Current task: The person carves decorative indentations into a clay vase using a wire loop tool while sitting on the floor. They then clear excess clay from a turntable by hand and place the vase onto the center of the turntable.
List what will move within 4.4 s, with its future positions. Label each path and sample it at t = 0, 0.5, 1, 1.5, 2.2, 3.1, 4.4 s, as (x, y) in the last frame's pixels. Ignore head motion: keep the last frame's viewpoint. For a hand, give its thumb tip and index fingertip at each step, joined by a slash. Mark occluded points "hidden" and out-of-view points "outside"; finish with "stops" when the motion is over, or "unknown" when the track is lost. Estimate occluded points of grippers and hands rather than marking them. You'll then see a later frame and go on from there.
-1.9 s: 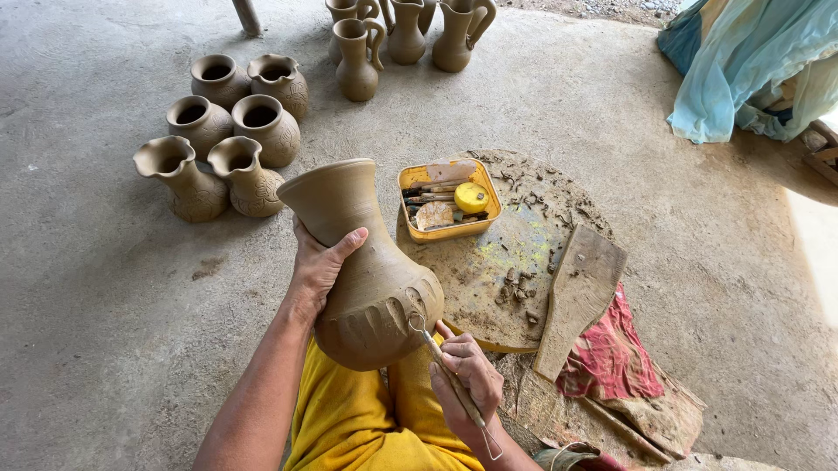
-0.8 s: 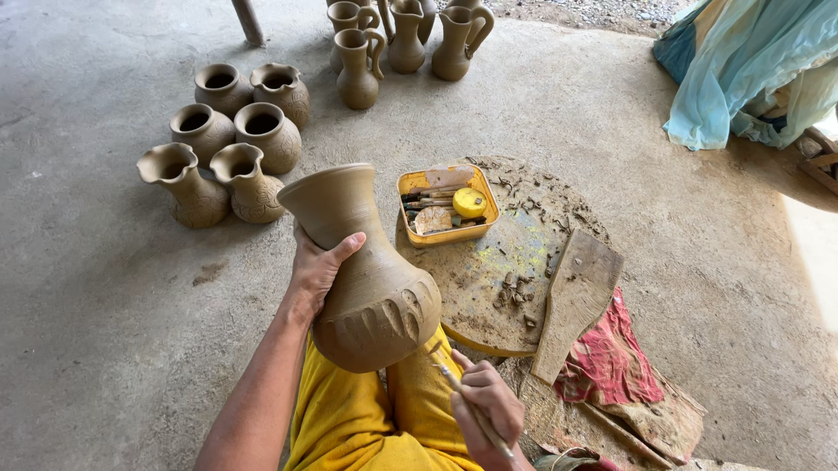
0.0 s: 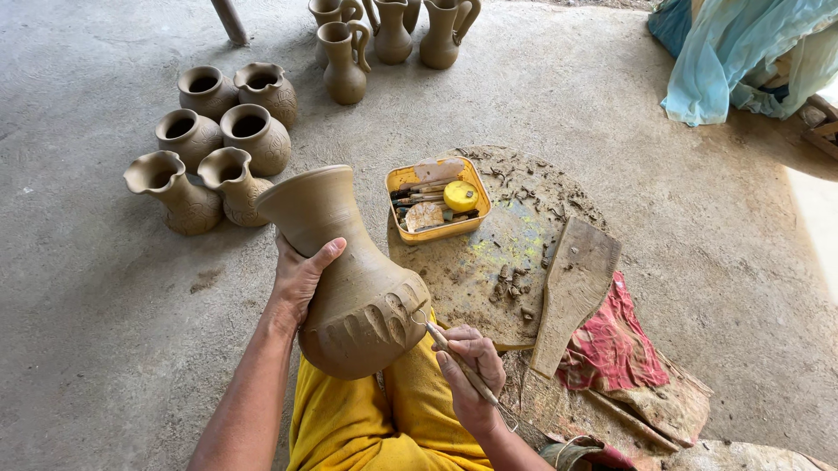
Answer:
wire loop tool with wooden handle: (465, 368) (461, 371) (529, 310) (507, 301) (449, 319) (440, 403) (437, 405)
left hand: (344, 244)/(304, 212) (343, 243)/(296, 211) (343, 244)/(298, 211) (337, 254)/(273, 235) (322, 259)/(348, 246) (343, 260)/(328, 239) (338, 258)/(319, 237)
right hand: (441, 354)/(451, 350) (437, 361)/(448, 359) (529, 310)/(524, 305) (496, 276)/(482, 259) (433, 294)/(433, 269) (414, 385)/(422, 374) (414, 384)/(419, 375)

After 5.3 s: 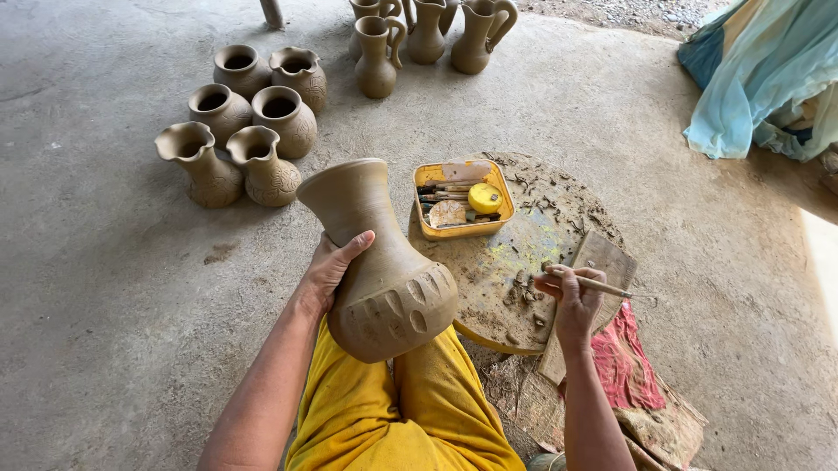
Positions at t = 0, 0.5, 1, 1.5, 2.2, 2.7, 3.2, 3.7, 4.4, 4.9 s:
wire loop tool with wooden handle: (587, 283) (574, 292) (459, 392) (468, 409) (478, 376) (473, 382) (493, 393) (580, 298) (472, 276) (475, 294)
left hand: (373, 239)/(361, 220) (373, 238)/(355, 219) (374, 238)/(352, 218) (372, 239)/(353, 215) (381, 246)/(373, 229) (380, 243)/(367, 227) (378, 240)/(357, 216) (379, 240)/(363, 223) (383, 243)/(367, 222) (361, 253)/(366, 232)
right hand: (570, 271)/(569, 272) (556, 283)/(552, 284) (439, 372)/(443, 357) (443, 381)/(449, 377) (459, 360)/(464, 350) (448, 359)/(458, 354) (473, 374)/(475, 373) (567, 288)/(564, 283) (461, 269)/(450, 260) (465, 281)/(459, 263)

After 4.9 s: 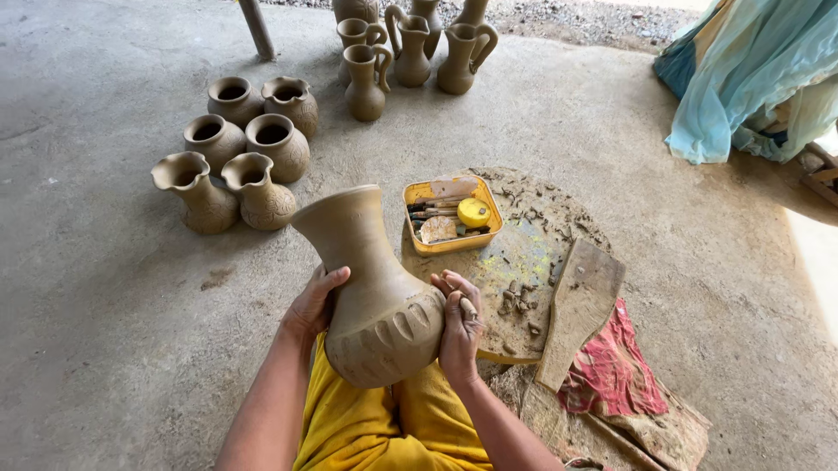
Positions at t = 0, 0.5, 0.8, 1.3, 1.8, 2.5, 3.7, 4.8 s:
wire loop tool with wooden handle: (465, 304) (508, 370) (444, 418) (439, 406) (436, 413) (575, 334) (503, 389) (457, 402)
left hand: (350, 269)/(355, 248) (365, 253)/(356, 240) (366, 257)/(355, 243) (366, 258)/(352, 241) (363, 255)/(339, 238) (360, 255)/(347, 241) stops
right hand: (455, 291)/(448, 274) (486, 348)/(479, 341) (425, 397)/(428, 387) (418, 384)/(425, 379) (419, 396)/(424, 392) (570, 311)/(564, 312) (479, 362)/(468, 352) (429, 374)/(437, 367)

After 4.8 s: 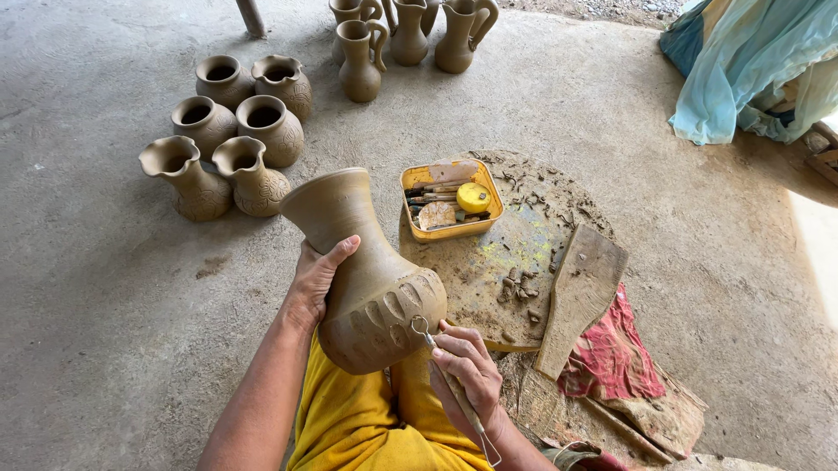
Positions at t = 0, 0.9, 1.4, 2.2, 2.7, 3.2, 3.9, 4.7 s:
wire loop tool with wooden handle: (456, 387) (570, 277) (480, 375) (458, 372) (501, 336) (456, 287) (481, 384) (441, 395)
left hand: (357, 241)/(348, 225) (358, 238)/(346, 225) (358, 249)/(309, 219) (357, 244)/(307, 220) (354, 245)/(310, 216) (337, 246)/(322, 213) (357, 248)/(327, 220) (356, 246)/(322, 219)
right hand: (428, 358)/(436, 352) (551, 272)/(549, 272) (460, 352)/(466, 353) (435, 352)/(449, 351) (486, 325)/(483, 311) (445, 279)/(444, 256) (466, 361)/(458, 343) (421, 371)/(428, 367)

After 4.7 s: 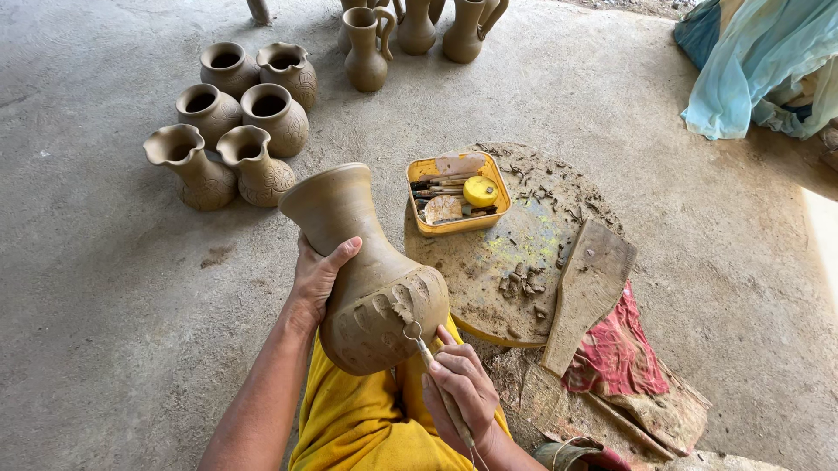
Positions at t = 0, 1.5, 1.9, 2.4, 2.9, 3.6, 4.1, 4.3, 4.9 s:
wire loop tool with wooden handle: (445, 395) (497, 401) (484, 364) (480, 368) (550, 337) (586, 255) (423, 319) (421, 340) (556, 270)
right hand: (425, 370)/(433, 367) (472, 377)/(475, 375) (464, 353)/(470, 344) (457, 353)/(465, 346) (528, 316)/(530, 318) (576, 260)/(573, 260) (414, 340)/(439, 290) (406, 337)/(429, 304) (541, 279)/(546, 295)

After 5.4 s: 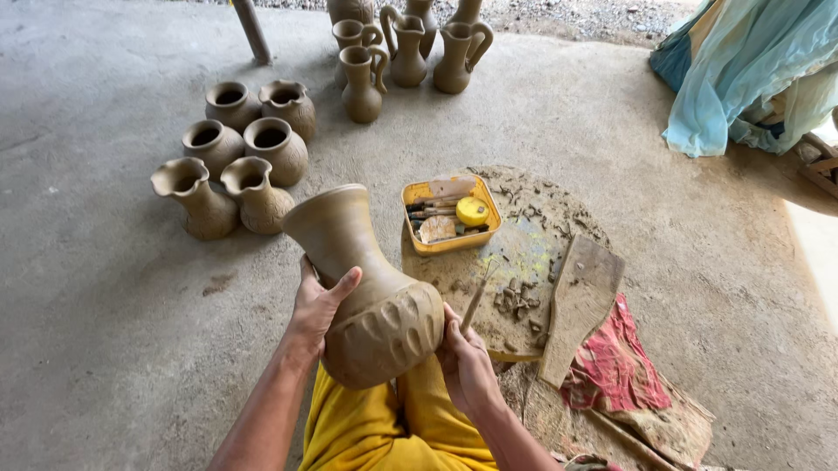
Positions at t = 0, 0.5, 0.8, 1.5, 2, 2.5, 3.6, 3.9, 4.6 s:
wire loop tool with wooden handle: (473, 307) (484, 322) (570, 308) (552, 296) (507, 361) (445, 396) (437, 397) (478, 412) (457, 378)
left hand: (361, 270)/(324, 242) (335, 268)/(328, 241) (342, 262)/(334, 247) (345, 266)/(332, 250) (348, 259)/(329, 242) (352, 267)/(350, 254) (351, 265)/(344, 249) (343, 264)/(336, 250) (348, 272)/(348, 261)
right hand: (452, 321)/(437, 300) (458, 328)/(449, 302) (543, 289)/(525, 286) (533, 287)/(517, 283) (486, 347)/(482, 345) (421, 372)/(430, 371) (414, 372)/(420, 370) (454, 381)/(455, 387) (430, 360)/(439, 357)

